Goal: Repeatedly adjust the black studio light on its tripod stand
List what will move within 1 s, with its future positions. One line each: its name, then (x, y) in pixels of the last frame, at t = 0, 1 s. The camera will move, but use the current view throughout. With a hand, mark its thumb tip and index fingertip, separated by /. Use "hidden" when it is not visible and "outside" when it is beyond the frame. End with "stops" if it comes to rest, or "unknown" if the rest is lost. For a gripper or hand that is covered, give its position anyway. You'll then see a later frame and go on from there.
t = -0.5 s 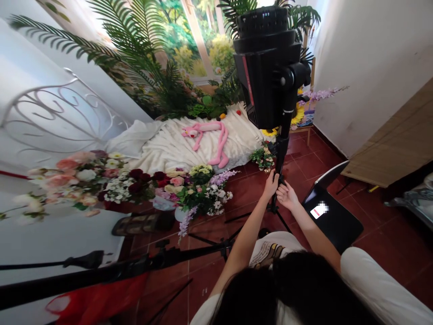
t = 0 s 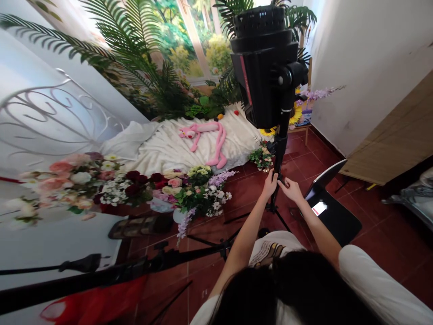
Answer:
left hand: (276, 173)/(277, 170) (262, 190)/(265, 190)
right hand: (279, 182)/(288, 187) (272, 189)/(276, 199)

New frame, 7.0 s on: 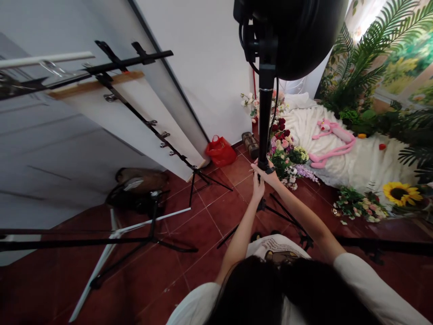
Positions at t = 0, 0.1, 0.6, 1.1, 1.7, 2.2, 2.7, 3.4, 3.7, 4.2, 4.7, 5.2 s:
black studio light with dome reflector on tripod stand: (266, 101) (267, 101) (269, 71) (269, 76) (265, 72) (265, 75) (267, 77) (267, 79) (268, 78) (268, 76) stops
right hand: (253, 168)/(255, 161) (251, 162)/(254, 161) (250, 145)/(251, 147) (272, 175)/(270, 168) (267, 165)/(264, 164) (266, 164)/(268, 160) (264, 165)/(266, 167) (270, 160)/(270, 167) (267, 164)/(271, 166) (266, 163)/(261, 168) unknown

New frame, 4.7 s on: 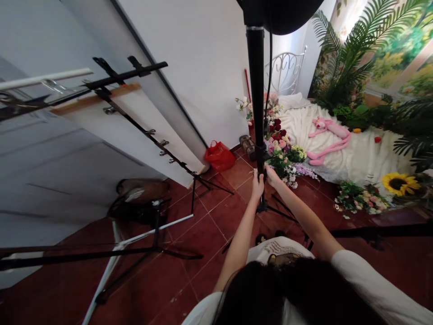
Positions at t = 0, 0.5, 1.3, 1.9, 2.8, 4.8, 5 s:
black LED studio light with red stripe on tripod stand: hidden hidden hidden outside outside (411, 182) (412, 181)
black studio light with dome reflector on tripod stand: (256, 78) (257, 78) (350, 173) stops
left hand: (261, 174)/(261, 169) (261, 173)/(262, 169) (269, 203)/(273, 202) (340, 214)/(344, 218) (398, 225)/(385, 234) (381, 233)/(377, 230) (383, 233)/(379, 231)

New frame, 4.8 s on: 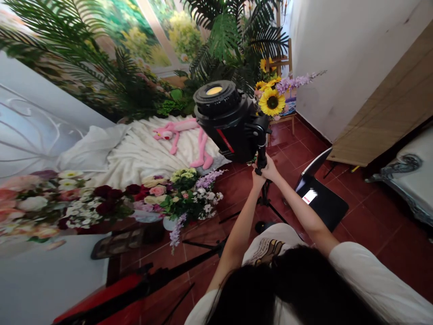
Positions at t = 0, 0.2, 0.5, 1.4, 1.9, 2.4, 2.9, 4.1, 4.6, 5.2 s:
black LED studio light with red stripe on tripod stand: (237, 131) (236, 131) (238, 130) (240, 125) (240, 125) (239, 126) (237, 126) (229, 152) stops
left hand: (267, 168)/(264, 169) (267, 166)/(265, 168) (270, 167)/(267, 168) (273, 168)/(269, 167) (273, 169)/(269, 169) (273, 169)/(269, 169) (272, 168)/(269, 169) (125, 298)/(127, 286) (116, 304)/(136, 281) (117, 304)/(137, 280)
right hand: (252, 165)/(257, 158) (253, 166)/(257, 159) (268, 181)/(273, 172) (271, 176)/(273, 187) (267, 180)/(275, 187) (268, 180)/(273, 188) (271, 175)/(272, 191) (164, 249)/(183, 248) unknown

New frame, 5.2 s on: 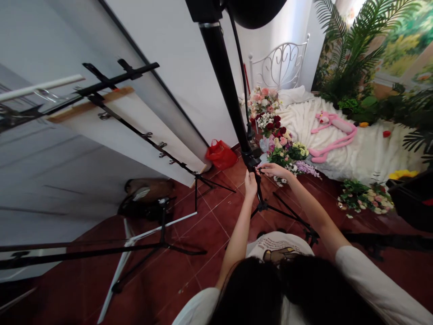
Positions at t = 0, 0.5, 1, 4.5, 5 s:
black studio light with dome reflector on tripod stand: (225, 78) (228, 83) (226, 68) (238, 109) (239, 120)
right hand: (260, 171)/(260, 172) (255, 174)/(254, 158) (231, 149)/(234, 147) (269, 173)/(266, 177) (308, 211)/(306, 211)

